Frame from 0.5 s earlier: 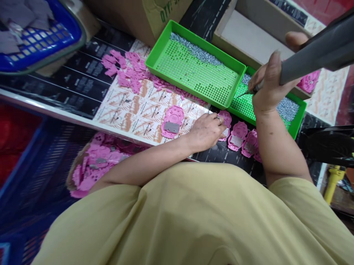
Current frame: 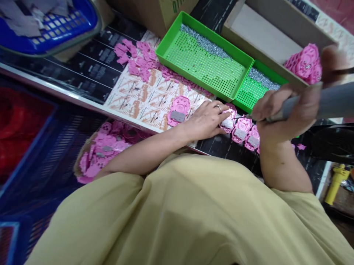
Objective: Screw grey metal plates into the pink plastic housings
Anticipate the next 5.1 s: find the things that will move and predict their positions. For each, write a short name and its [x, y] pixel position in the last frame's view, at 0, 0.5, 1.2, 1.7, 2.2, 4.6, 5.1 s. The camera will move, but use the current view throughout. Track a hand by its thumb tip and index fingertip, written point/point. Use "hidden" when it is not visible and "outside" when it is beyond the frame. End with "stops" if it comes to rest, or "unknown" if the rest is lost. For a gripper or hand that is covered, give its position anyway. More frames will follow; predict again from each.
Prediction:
grey electric screwdriver: [313, 105] [312, 125] [300, 117] [293, 115] hidden [313, 119] [316, 119]
pink housing with grey plate: [228, 119] [230, 118] [230, 118] [229, 117] [229, 119] [235, 126] [233, 126]
left hand: [225, 130]/[231, 115] [229, 125]/[226, 126] [225, 131]/[229, 120] [226, 131]/[230, 121] [224, 132]/[228, 120] [226, 137]/[236, 124] [179, 120]/[181, 114]
right hand: [310, 79]/[274, 112] [305, 110]/[304, 94] [259, 111]/[265, 86] [248, 114]/[256, 97] unknown

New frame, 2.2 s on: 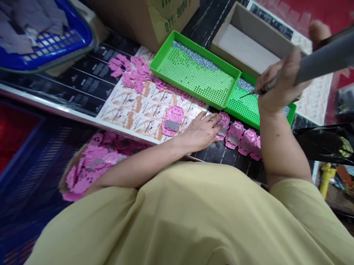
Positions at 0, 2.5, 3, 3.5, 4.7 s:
grey electric screwdriver: hidden [295, 125] [298, 125] [300, 124] [299, 118]
pink housing with grey plate: [173, 121] [173, 121] [173, 121] [208, 123] [207, 123]
pink housing with grey plate: [222, 126] [228, 133] stops
left hand: [218, 139]/[221, 127] [220, 143]/[229, 130] [174, 130]/[175, 123] [207, 132]/[206, 126] [205, 131]/[206, 127]

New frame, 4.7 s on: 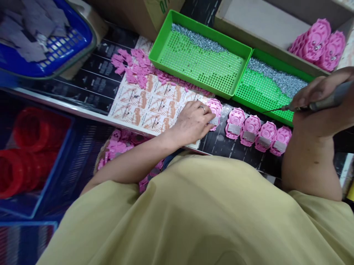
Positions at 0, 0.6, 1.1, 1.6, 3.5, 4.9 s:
grey electric screwdriver: [332, 100] [346, 35] [323, 24] [318, 39] [342, 16] [320, 78]
right hand: outside/[318, 100] [350, 2]/[309, 29] [288, 14]/[291, 2] outside/[284, 29] [291, 16]/[294, 7] [353, 36]/[304, 8]

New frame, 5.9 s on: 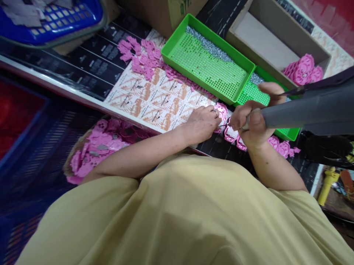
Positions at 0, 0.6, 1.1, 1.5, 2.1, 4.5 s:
grey electric screwdriver: [299, 114] [326, 63] [333, 69] [292, 114] [288, 111] [315, 114]
left hand: [214, 124]/[214, 125] [214, 124]/[215, 124] [217, 127]/[215, 123] [215, 132]/[223, 115] [215, 130]/[224, 114] [215, 131]/[220, 123]
right hand: [253, 115]/[278, 85] [302, 51]/[303, 37] [334, 47]/[345, 26] [271, 108]/[267, 100] [232, 111]/[243, 86] [307, 102]/[278, 111]

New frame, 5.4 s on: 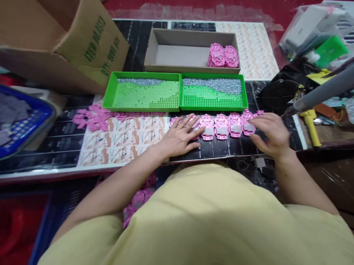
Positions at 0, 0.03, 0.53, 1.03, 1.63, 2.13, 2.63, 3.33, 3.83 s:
pink housing with grey plate: [176, 123] [176, 123] [160, 140] [136, 146] [132, 152] stops
pink housing with grey plate: [192, 124] [192, 125] [175, 138] [155, 142] [155, 145] stops
pink housing with grey plate: [207, 127] [207, 127] [188, 140] [168, 143] [173, 144] stops
pink housing with grey plate: [221, 127] [221, 127] [208, 139] [186, 144] [191, 143] stops
pink housing with grey plate: [235, 125] [235, 125] [220, 136] [199, 142] [205, 141] stops
pink housing with grey plate: [248, 124] [248, 124] [232, 131] [203, 143] [198, 145] stops
light green perforated screw tray: [143, 92] [143, 92] [143, 92] [143, 92] [140, 94] [136, 86] [135, 87] [134, 89] [136, 91]
left hand: [200, 144]/[204, 128] [201, 144]/[207, 129] [194, 154]/[202, 140] [175, 159]/[185, 146] [120, 134]/[127, 130] [145, 123]/[155, 120] unknown
right hand: [258, 133]/[249, 117] [250, 135]/[243, 119] [220, 152]/[213, 139] [198, 141]/[192, 136] [146, 117]/[142, 112] [151, 103]/[154, 100] [147, 100]/[149, 97] [148, 111]/[149, 109] [152, 120]/[158, 119]

